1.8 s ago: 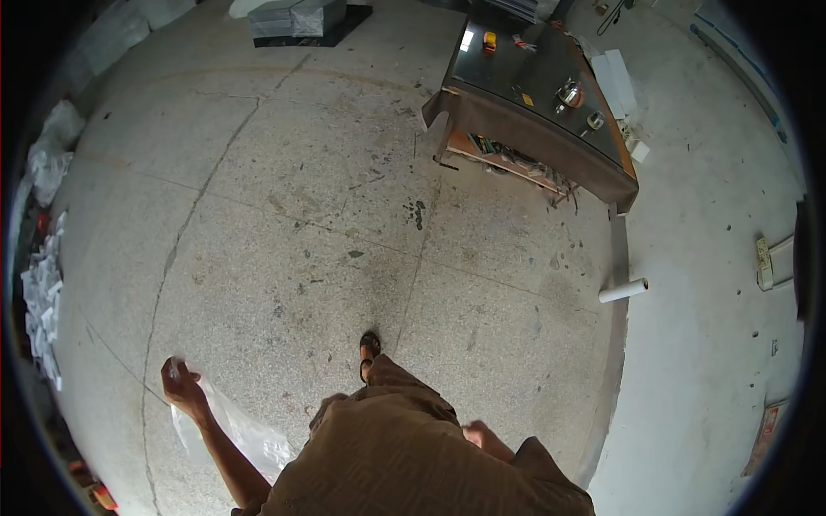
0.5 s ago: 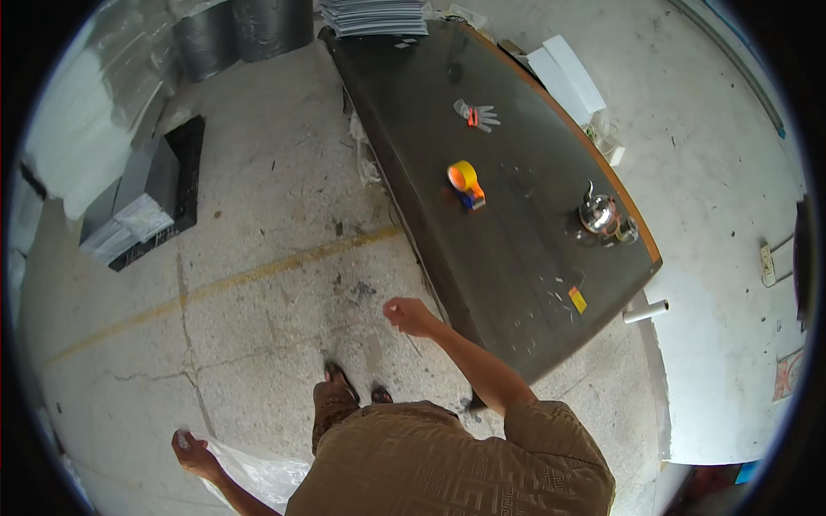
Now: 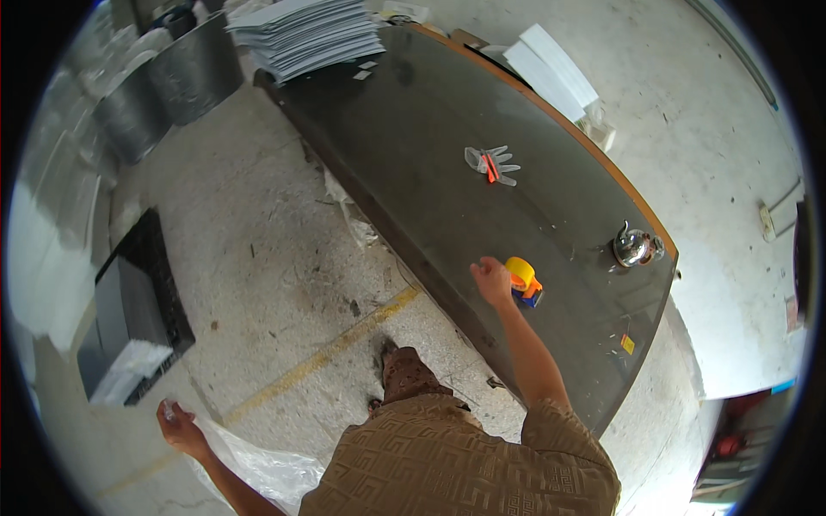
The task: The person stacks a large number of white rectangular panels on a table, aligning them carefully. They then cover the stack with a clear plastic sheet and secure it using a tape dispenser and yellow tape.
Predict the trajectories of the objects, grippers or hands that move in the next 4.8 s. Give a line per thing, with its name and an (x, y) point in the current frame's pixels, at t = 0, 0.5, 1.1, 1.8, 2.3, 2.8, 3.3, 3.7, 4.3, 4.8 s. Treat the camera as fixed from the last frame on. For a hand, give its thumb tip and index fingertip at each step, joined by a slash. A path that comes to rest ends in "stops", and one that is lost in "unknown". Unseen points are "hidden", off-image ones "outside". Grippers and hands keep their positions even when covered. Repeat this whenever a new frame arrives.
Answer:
clear plastic sheet: (265, 471) (193, 266) (244, 81) (420, 32) (415, 84) (421, 73) (396, 76) (407, 124) (414, 106) (418, 113)
work glove with orange utility knife: (490, 165) (492, 164) (524, 202) (518, 185) stops
left hand: (172, 404)/(165, 401) (134, 200)/(127, 203) (239, 25)/(234, 22) (469, 43)/(470, 43) (348, 80)/(353, 85) (398, 92)/(408, 96) (344, 60)/(345, 60) (268, 100)/(278, 94) (339, 65)/(342, 72) (332, 85)/(343, 87)
right hand: (473, 268)/(483, 262) (484, 183)/(501, 183) (523, 212)/(525, 236) (471, 92)/(495, 92) (395, 114)/(434, 105) (312, 100)/(323, 90) (361, 143)/(375, 130) (338, 146)/(372, 143) (394, 126)/(403, 126) (351, 156)/(372, 163)

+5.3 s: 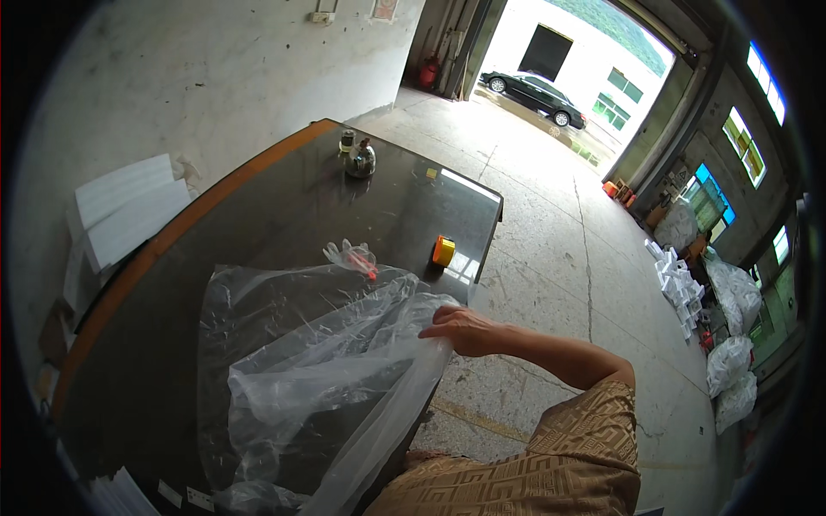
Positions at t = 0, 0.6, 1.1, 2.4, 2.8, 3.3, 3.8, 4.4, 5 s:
clear plastic sheet: (323, 374) (309, 384) (176, 336) (275, 395) (279, 395) (274, 380) (273, 382) (271, 415) (272, 417)
left hand: outside/(259, 510) outside unknown
right hand: (445, 343)/(428, 336) (441, 331)/(430, 321) (411, 22)/outside (390, 402)/(379, 379) (393, 394)/(388, 369) (362, 385)/(358, 367) (252, 353)/(240, 333) (203, 324)/(192, 312) (224, 292)/(219, 275)

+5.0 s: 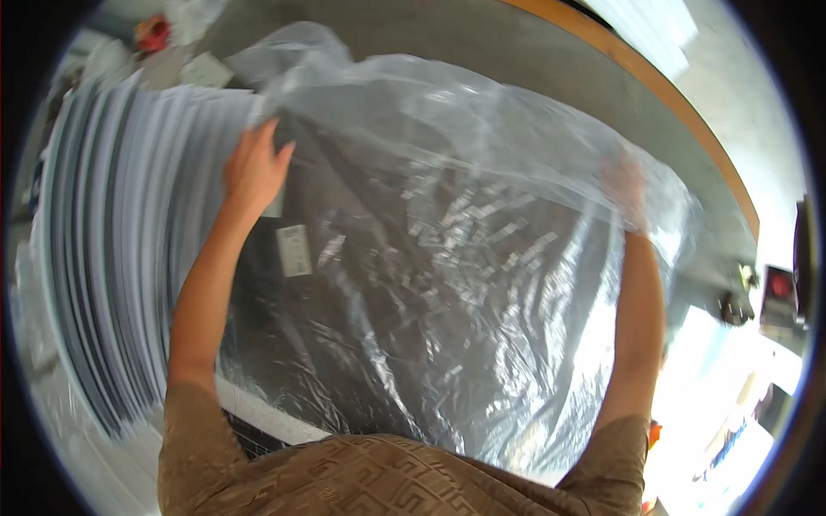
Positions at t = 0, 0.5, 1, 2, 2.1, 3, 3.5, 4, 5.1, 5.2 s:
clear plastic sheet: (445, 245) (487, 386) stops
batch of white rectangular panels: hidden hidden (69, 285) (68, 292) (66, 291) (128, 357) (131, 346) (106, 326) (461, 500) (463, 515)
left hand: (290, 144)/(274, 122) (267, 343)/(247, 325) (254, 402)/(245, 391) (74, 432)/(80, 409) (73, 434)/(78, 412) (152, 496)/(148, 478) (163, 492)/(162, 478) unknown
right hand: (601, 169)/(615, 153) (562, 420)/(584, 409) (573, 407)/(593, 400) (63, 391)/(97, 350) (57, 393)/(87, 349) unknown

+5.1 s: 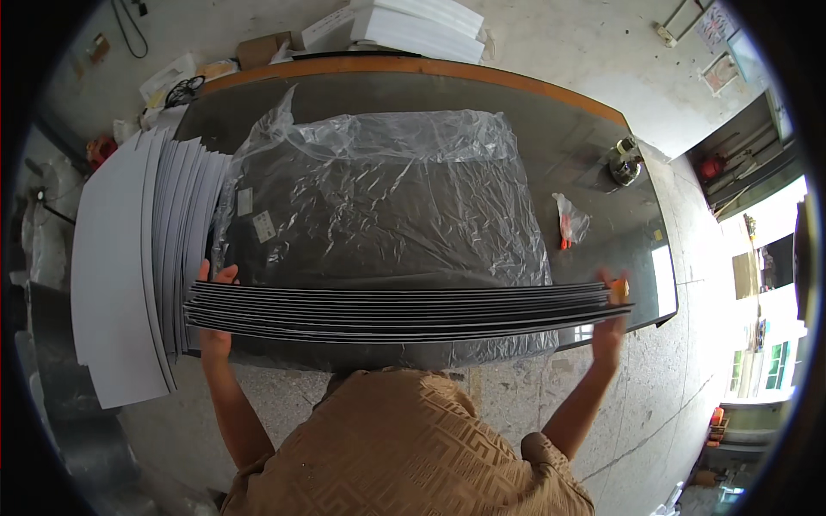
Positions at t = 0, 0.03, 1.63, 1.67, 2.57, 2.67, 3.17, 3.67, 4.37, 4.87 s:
batch of white rectangular panels: (403, 312) (405, 314) (399, 361) (399, 369) (396, 284) (397, 300) (384, 284) (387, 278) (368, 279) (374, 271)
left hand: (227, 326)/(223, 260) (227, 324)/(221, 260) (272, 328)/(254, 279) (274, 324)/(257, 278) (278, 262)/(277, 291) (277, 274)/(281, 295) (259, 278)/(256, 297) (275, 310)/(276, 317) (256, 314)/(261, 317) (266, 324)/(260, 319)
right hand: (594, 339)/(616, 281) (609, 354)/(636, 279) (586, 331)/(568, 302) (577, 338)/(561, 314) (516, 268)/(515, 268) (510, 282)/(511, 280) (493, 300)/(507, 302) (489, 320)/(503, 321) (466, 317)/(483, 314) (473, 315)/(486, 311)

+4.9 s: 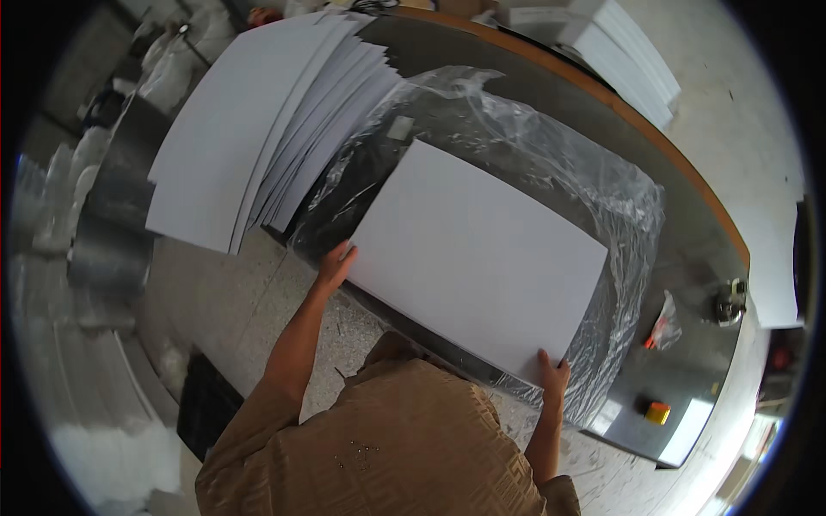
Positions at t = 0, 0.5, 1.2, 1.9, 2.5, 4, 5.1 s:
batch of white rectangular panels: (475, 258) (499, 218) stops
batch of white rectangular panels: (232, 129) (232, 129) (217, 122) (212, 129) (235, 186) (474, 210) (426, 313)
left hand: (354, 248)/(349, 240) (227, 267)/(244, 245) (205, 169)/(216, 181) (194, 170)/(218, 181) (149, 287)/(166, 274) (287, 230)/(305, 175) (229, 345)/(243, 154)
right hand: (541, 351)/(552, 354) (551, 302)/(561, 296) (260, 126)/(303, 109) (256, 123)/(270, 132) (310, 68)/(350, 66) (620, 396)/(649, 363) (569, 452)/(668, 344)

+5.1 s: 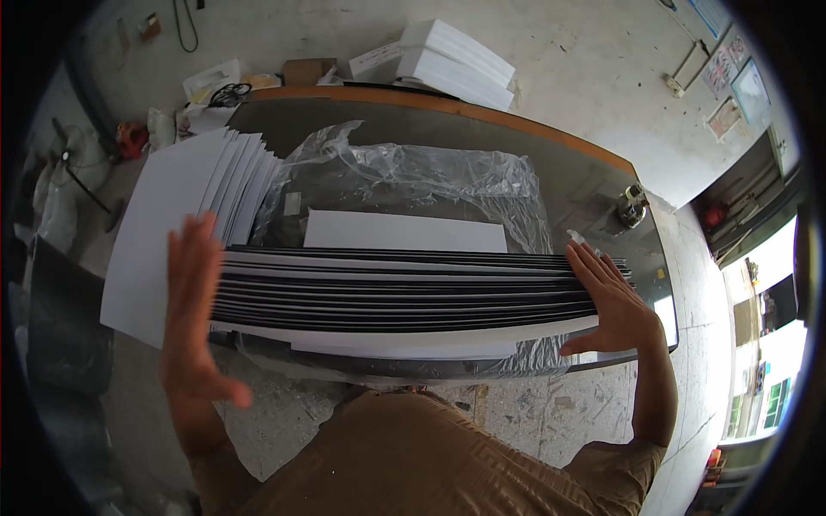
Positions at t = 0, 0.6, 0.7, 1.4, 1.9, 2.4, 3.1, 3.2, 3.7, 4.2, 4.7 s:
batch of white rectangular panels: (407, 290) (415, 288) (416, 290) (423, 322) (411, 331) (398, 315) (408, 268) (404, 270) (394, 280) (400, 282) (409, 280)
left hand: (262, 409)/(217, 237) (295, 379)/(247, 246) (301, 369)/(246, 246) (249, 339)/(240, 299) (272, 344)/(260, 309) (280, 356)/(270, 331) (294, 206)/(310, 220) (294, 209)/(307, 223) (289, 225)/(299, 250) (244, 265)/(264, 288) (258, 280)/(284, 285)
right hand: (562, 359)/(576, 247) (570, 353)/(592, 244) (568, 353)/(590, 246) (574, 295)/(568, 285) (567, 326)/(560, 322) (564, 330)/(561, 325) (554, 246)/(545, 247) (539, 250)/(530, 254) (522, 255)/(512, 262) (557, 280)/(534, 297) (525, 305)/(501, 310)

